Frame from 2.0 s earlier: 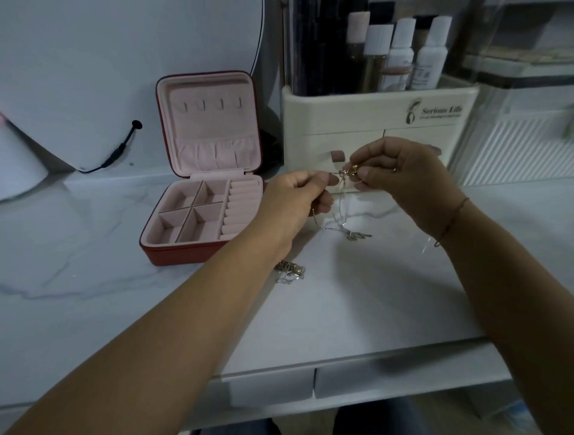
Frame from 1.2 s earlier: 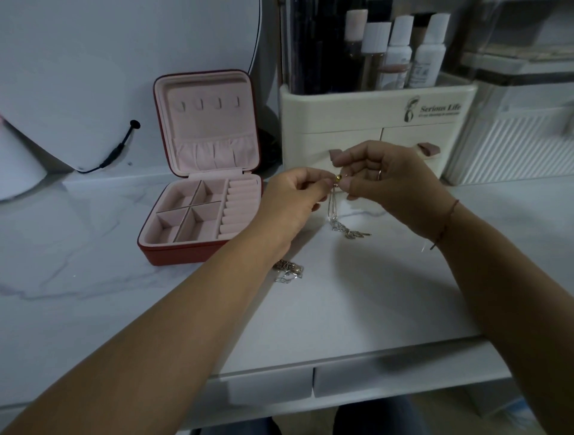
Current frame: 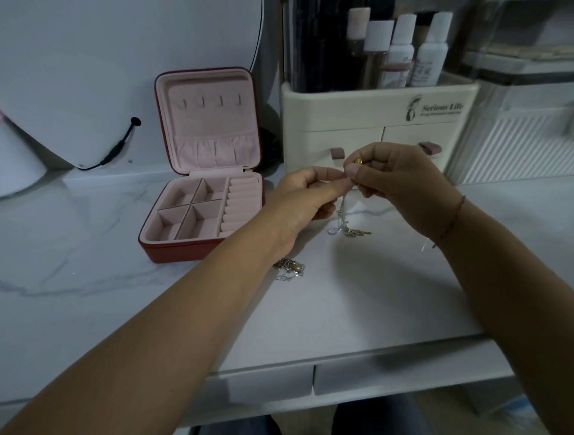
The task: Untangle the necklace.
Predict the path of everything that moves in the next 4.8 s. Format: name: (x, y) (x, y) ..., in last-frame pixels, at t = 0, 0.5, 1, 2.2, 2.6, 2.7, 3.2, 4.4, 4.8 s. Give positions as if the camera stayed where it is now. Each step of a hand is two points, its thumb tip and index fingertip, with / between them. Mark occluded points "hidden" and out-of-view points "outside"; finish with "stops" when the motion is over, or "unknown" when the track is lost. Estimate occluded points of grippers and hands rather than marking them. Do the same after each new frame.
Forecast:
thin tangled chain necklace with gold pendant: (343, 203) (344, 197) (347, 183) (349, 188) (354, 189) (358, 191) (359, 194) (362, 170) (366, 188)
left hand: (348, 183)/(345, 181) (335, 188)/(340, 199) (304, 163)/(308, 163) (346, 188)/(340, 189) (358, 196)/(358, 192) (359, 196)/(359, 190) (362, 207)/(362, 195) (322, 169)/(324, 175) (346, 190)/(342, 191)
right hand: (346, 170)/(344, 169) (354, 159)/(347, 164) (366, 158)/(362, 164) (364, 143)/(362, 148) (360, 148)/(358, 151) (362, 147)/(359, 150) (355, 152)/(353, 154) (402, 138)/(397, 141) (385, 130)/(385, 133)

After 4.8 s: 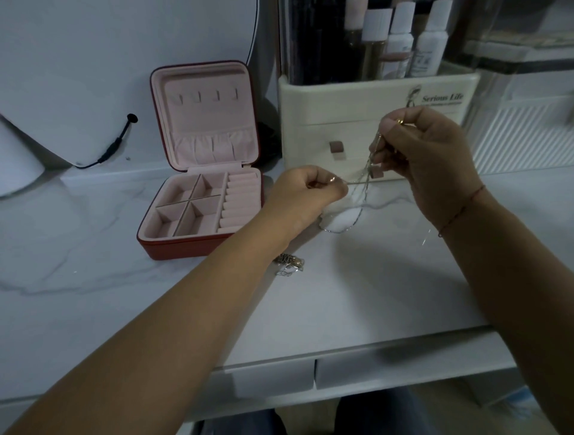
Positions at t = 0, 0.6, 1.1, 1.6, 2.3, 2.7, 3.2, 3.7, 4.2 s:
thin tangled chain necklace with gold pendant: (365, 181) (349, 190) (348, 199) (349, 196) (347, 188) (347, 189) (340, 186) (351, 183) (366, 184)
left hand: (346, 184)/(342, 185) (348, 176)/(353, 172) (350, 188)/(356, 177) (354, 186)/(355, 182) (344, 161)/(344, 184) (345, 175)/(345, 178) (323, 165)/(329, 172) (335, 156)/(331, 171) (344, 173)/(345, 187)
right hand: (384, 122)/(384, 125) (358, 138)/(364, 137) (358, 139)/(363, 139) (355, 140)/(359, 143) (359, 144)/(361, 146) (367, 140)/(361, 150) (356, 166)/(353, 175) (368, 152)/(367, 172) (382, 122)/(387, 141)

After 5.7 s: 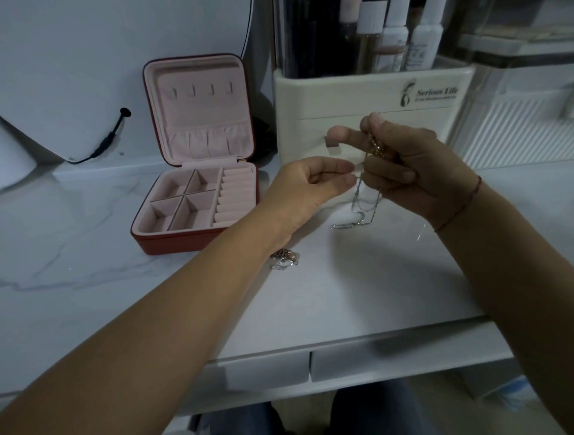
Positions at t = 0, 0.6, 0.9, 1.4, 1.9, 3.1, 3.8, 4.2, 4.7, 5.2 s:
thin tangled chain necklace with gold pendant: (361, 190) (357, 196) (351, 194) (349, 178) (356, 161) (344, 175) (347, 165) (345, 165) (363, 179) (357, 186)
left hand: (353, 180)/(354, 169) (351, 176)/(355, 176) (340, 172)/(347, 175) (288, 144)/(297, 147) (315, 150)/(305, 155) (317, 160)/(317, 166) (312, 163)/(312, 167) (309, 153)/(313, 156) (320, 148)/(337, 141) (349, 172)/(352, 172)
right hand: (368, 118)/(371, 134) (362, 126)/(364, 141) (360, 127)/(365, 143) (386, 123)/(380, 133) (388, 110)/(390, 122) (368, 127)/(366, 141) (380, 109)/(375, 123) (375, 113)/(377, 127) (373, 112)/(377, 126) (362, 124)/(361, 138)

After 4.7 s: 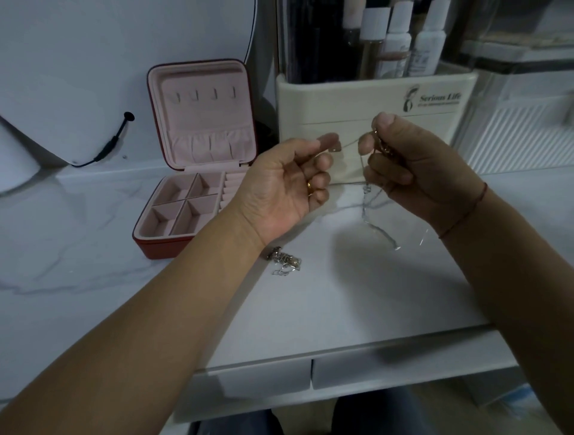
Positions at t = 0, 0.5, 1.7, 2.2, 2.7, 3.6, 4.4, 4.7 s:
thin tangled chain necklace with gold pendant: (366, 184) (360, 191) (349, 196) (355, 184) (365, 182) (343, 198) stops
left hand: (323, 153)/(340, 146) (352, 177)/(355, 177) (323, 183)/(325, 175) (329, 157)/(327, 177) (340, 186)/(347, 177) (320, 169)/(335, 160) (325, 155)/(330, 155) (321, 154)/(331, 155)
right hand: (377, 117)/(380, 131) (365, 129)/(365, 143) (357, 144)/(347, 131) (371, 130)/(361, 112) (382, 131)/(384, 108) (336, 173)/(336, 171) (338, 163)/(336, 169) (342, 161)/(340, 164)

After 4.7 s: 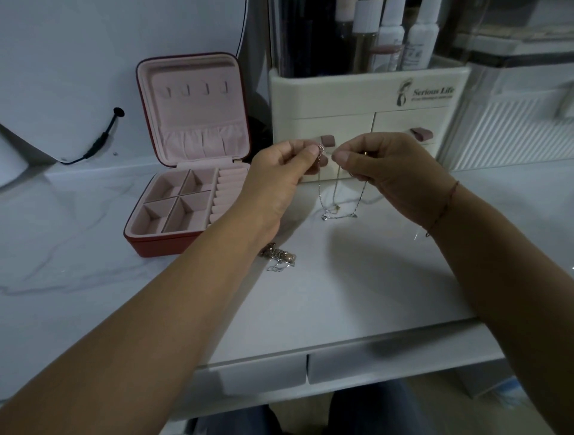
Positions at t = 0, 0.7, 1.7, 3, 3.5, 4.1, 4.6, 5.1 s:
thin tangled chain necklace with gold pendant: (336, 190) (356, 190) (354, 196) (332, 184) (328, 172) (324, 178) (320, 182) (324, 183)
left hand: (314, 150)/(324, 150) (318, 185)/(329, 186) (366, 196)/(368, 167) (327, 115)/(333, 112) (327, 130)/(333, 136) (332, 144)/(334, 145) (329, 146)/(331, 144) (330, 152)/(338, 156)
right hand: (336, 157)/(333, 160) (380, 131)/(367, 111) (360, 128)/(330, 145) (324, 138)/(324, 139) (331, 119)/(318, 122) (339, 138)/(330, 134) (330, 146)/(322, 142) (331, 147)/(324, 147)

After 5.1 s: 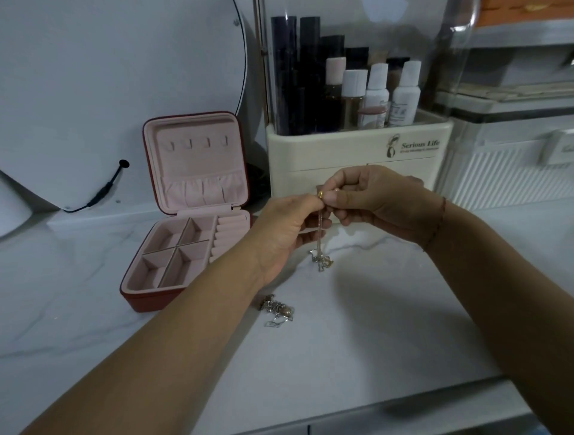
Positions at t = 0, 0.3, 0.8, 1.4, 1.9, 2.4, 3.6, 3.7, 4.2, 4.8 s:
left hand: (325, 203)/(333, 207) (323, 206)/(333, 206) (321, 200)/(329, 202) (324, 203)/(325, 193) (325, 199)/(328, 203) (313, 194)/(322, 205) (323, 202)/(331, 211) (323, 202)/(333, 208) (317, 194)/(331, 193) (330, 207)/(329, 204)
right hand: (326, 201)/(319, 198) (329, 199)/(326, 192) (324, 205)/(316, 195) (328, 184)/(326, 188) (324, 188)/(325, 186) (319, 201)/(313, 203) (323, 201)/(327, 193) (323, 201)/(326, 192) (327, 193)/(333, 183) (327, 202)/(330, 195)

